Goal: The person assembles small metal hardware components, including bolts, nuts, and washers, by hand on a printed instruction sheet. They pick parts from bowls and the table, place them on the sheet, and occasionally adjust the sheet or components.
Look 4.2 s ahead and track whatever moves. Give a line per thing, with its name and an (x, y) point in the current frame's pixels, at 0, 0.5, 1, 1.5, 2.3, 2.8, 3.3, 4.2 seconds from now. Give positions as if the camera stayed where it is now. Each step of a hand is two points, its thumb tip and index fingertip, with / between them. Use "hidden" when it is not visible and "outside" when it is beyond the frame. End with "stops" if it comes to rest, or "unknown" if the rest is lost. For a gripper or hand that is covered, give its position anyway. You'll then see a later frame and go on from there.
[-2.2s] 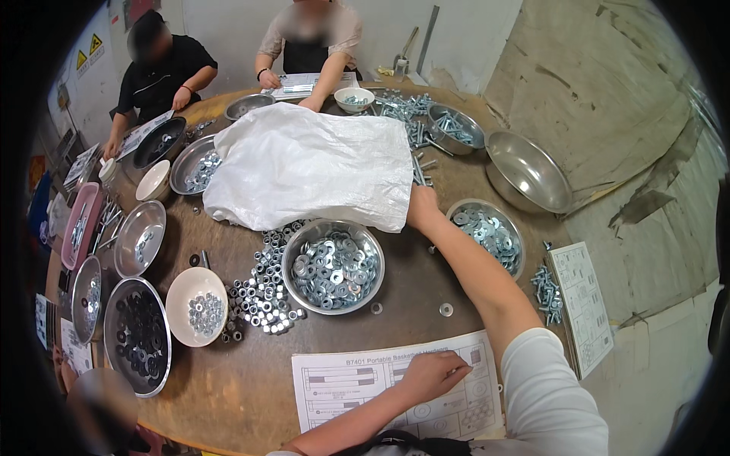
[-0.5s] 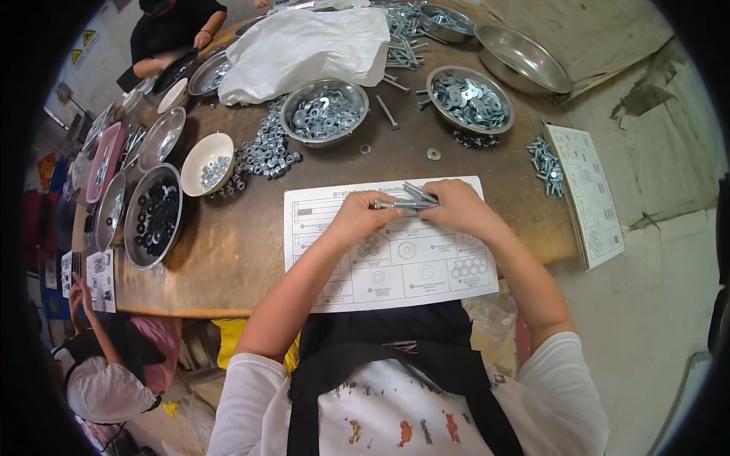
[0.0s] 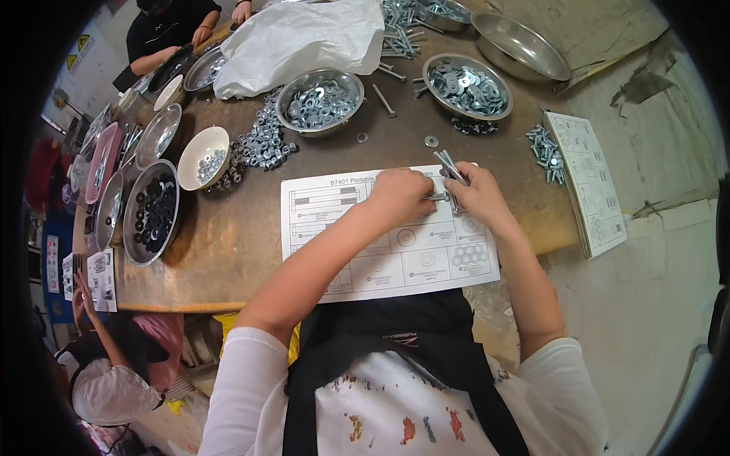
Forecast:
bunch of long bolts: (449, 182) (423, 185) (411, 201) (398, 206) (408, 206) (408, 198) (404, 200) (401, 202)
left hand: (429, 205)/(423, 193) (390, 189)/(389, 187) (386, 211)/(388, 201) (391, 220)/(380, 196) (400, 225)/(388, 191) (403, 219)/(392, 184) (384, 220)/(374, 179) (383, 218)/(378, 182)
right hand: (447, 183)/(448, 181) (430, 176)/(433, 174) (443, 176)/(440, 161) (427, 212)/(419, 196) (430, 232)/(451, 193) (435, 211)/(441, 160) (436, 212)/(440, 165) (441, 201)/(443, 163)

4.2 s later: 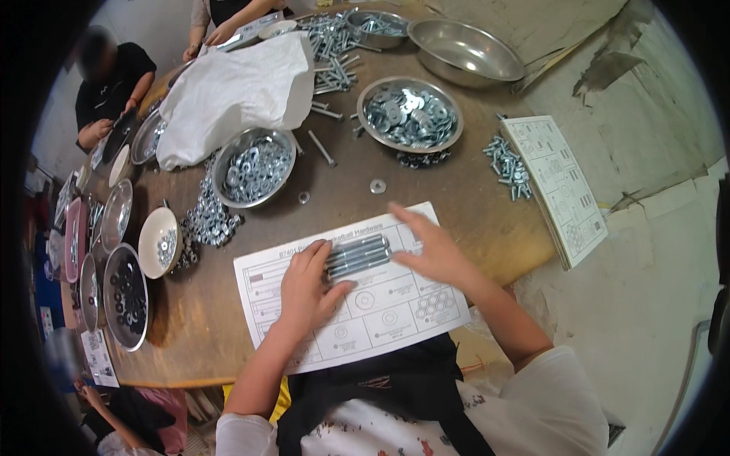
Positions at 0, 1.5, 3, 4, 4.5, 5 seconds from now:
bunch of long bolts: (358, 255) (376, 253) stops
pair of short bolts: hidden (489, 186) (420, 233) stops
row of dark lock nuts: hidden hidden hidden (414, 172) (416, 170) (438, 305)
left hand: (341, 279)/(328, 245) (443, 189)/(443, 183) (413, 248)/(406, 239) (407, 180)/(405, 165) (406, 183)/(404, 175) (429, 318)/(427, 306)
right hand: (398, 251)/(393, 210) (486, 190)/(488, 180) (428, 226)/(421, 219) (418, 178)/(423, 166) (419, 178)/(421, 172) (448, 310)/(444, 299)

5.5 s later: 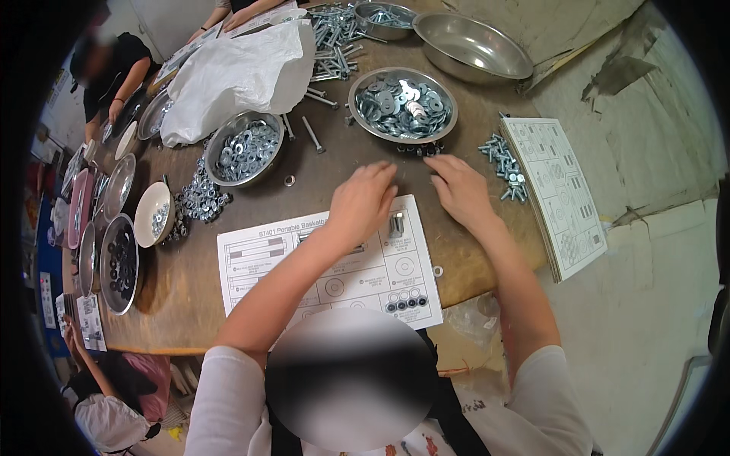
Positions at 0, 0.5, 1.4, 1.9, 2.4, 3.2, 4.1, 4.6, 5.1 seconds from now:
row of dark lock nuts: hidden (418, 156) (437, 157) (454, 184) (405, 283) (405, 294) stops
stack of large washers: hidden hidden hidden hidden hidden hidden (423, 106) (346, 246) (361, 274)
left hand: (392, 190)/(393, 170) (404, 165)/(402, 157) (427, 175)/(428, 165) (440, 185)/(442, 179) (392, 292)/(397, 279) (393, 303)/(395, 289) (332, 293)/(344, 287) (331, 241)/(353, 227) (345, 263)/(366, 260)
right hand: (435, 179)/(431, 163) (429, 164)/(438, 157) (445, 157)/(450, 151) (457, 191)/(457, 182) (417, 288)/(410, 280) (424, 268)/(422, 252) (417, 116)/(423, 107) (346, 259)/(340, 238) (368, 281)/(353, 240)

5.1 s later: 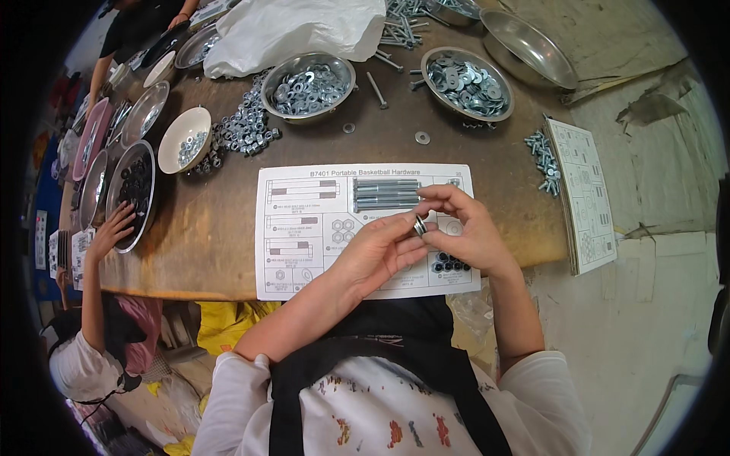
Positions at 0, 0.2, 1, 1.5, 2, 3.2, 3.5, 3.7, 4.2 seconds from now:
stack of large washers: (420, 227) (419, 230) (435, 243) (450, 259) (463, 275) (458, 276) (459, 232) (458, 228) (453, 229)
left hand: (407, 213)/(423, 215) (406, 216)/(423, 217) (422, 228)/(441, 230) (436, 245)/(454, 246) (454, 262)/(470, 264) (454, 264)/(471, 264) (453, 276)/(469, 282) (453, 276)/(470, 281) (472, 80)/(477, 92)
right hand: (427, 234)/(419, 192) (426, 238)/(419, 193) (441, 251)/(436, 202) (453, 267)/(457, 217) (460, 285)/(470, 242) (458, 290)/(465, 248) (459, 243)/(461, 215) (456, 239)/(456, 216) (484, 226)/(486, 208)

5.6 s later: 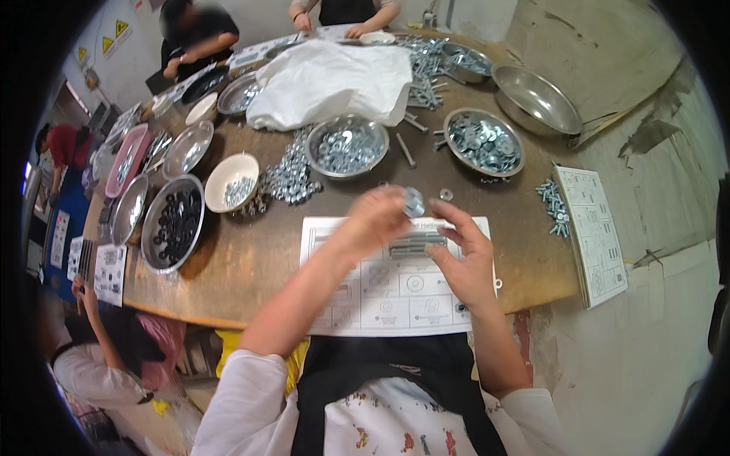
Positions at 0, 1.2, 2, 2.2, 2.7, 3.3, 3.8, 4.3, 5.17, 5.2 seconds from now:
stack of medium washers: (412, 203) (435, 321) (435, 304) stops
silver hex nuts: hidden hidden hidden hidden hidden (313, 194) (337, 198) (386, 272) stops
silver hex nuts: hidden hidden hidden hidden hidden (287, 216) (281, 248) (280, 230) (379, 285) (380, 285)
left hand: (399, 200)/(406, 193) (428, 314)/(442, 311) (373, 180)/(388, 177) (333, 116)/(337, 113) (303, 207)/(300, 197) (288, 210)/(284, 209) (291, 255)/(284, 247) (291, 243)/(288, 233) (379, 300)/(380, 280) (379, 300)/(380, 278)
right hand: (429, 245)/(437, 206) (433, 329)/(440, 289) (440, 311)/(437, 286) (427, 257)/(425, 232) (324, 199)/(317, 188) (323, 204)/(324, 190) (335, 203)/(338, 194) (388, 280)/(389, 270) (393, 293)/(393, 271) (393, 296)/(393, 272)

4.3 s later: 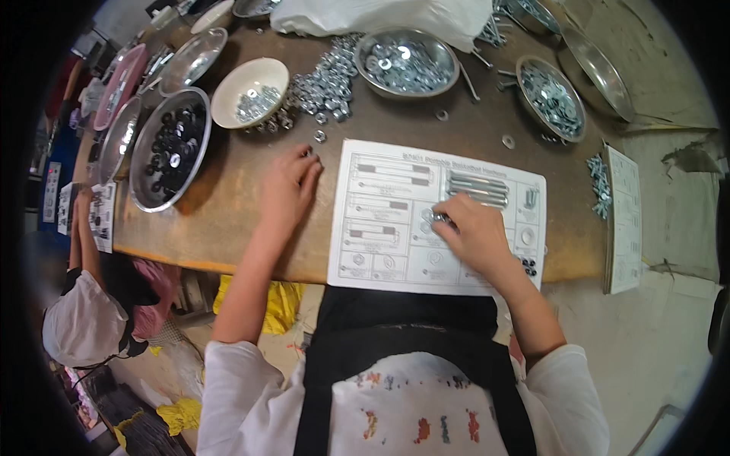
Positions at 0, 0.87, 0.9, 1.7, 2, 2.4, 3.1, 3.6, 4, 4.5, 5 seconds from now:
silver hex nuts: (308, 153) (431, 232) stops
cream bowl of small washers: (250, 93) (250, 93) (250, 93) (250, 93) (250, 93) (250, 93) (250, 93) (254, 33) (286, 39) (276, 46) (276, 46)
pinch of small washers: hidden hidden hidden hidden hidden hidden hidden (328, 223) (347, 240) (361, 259) hidden
left hand: (318, 169)/(315, 157) (425, 248)/(429, 225) (425, 248)/(430, 223) (250, 96)/(247, 84) (264, 103)/(261, 92) (265, 103)/(257, 93) (264, 111)/(254, 107) (334, 235)/(323, 225) (352, 251)/(342, 239) (363, 268)/(356, 254) (322, 192)/(314, 201)
right hand: (439, 227)/(442, 216) (443, 243)/(446, 216) (442, 245)/(445, 218) (462, 234)/(467, 213) (459, 237)/(461, 221) (461, 244)/(462, 229) (333, 125)/(332, 101) (291, 31)/(286, 35) (314, 43)/(311, 46) (310, 46)/(314, 34) (519, 56)/(516, 50)

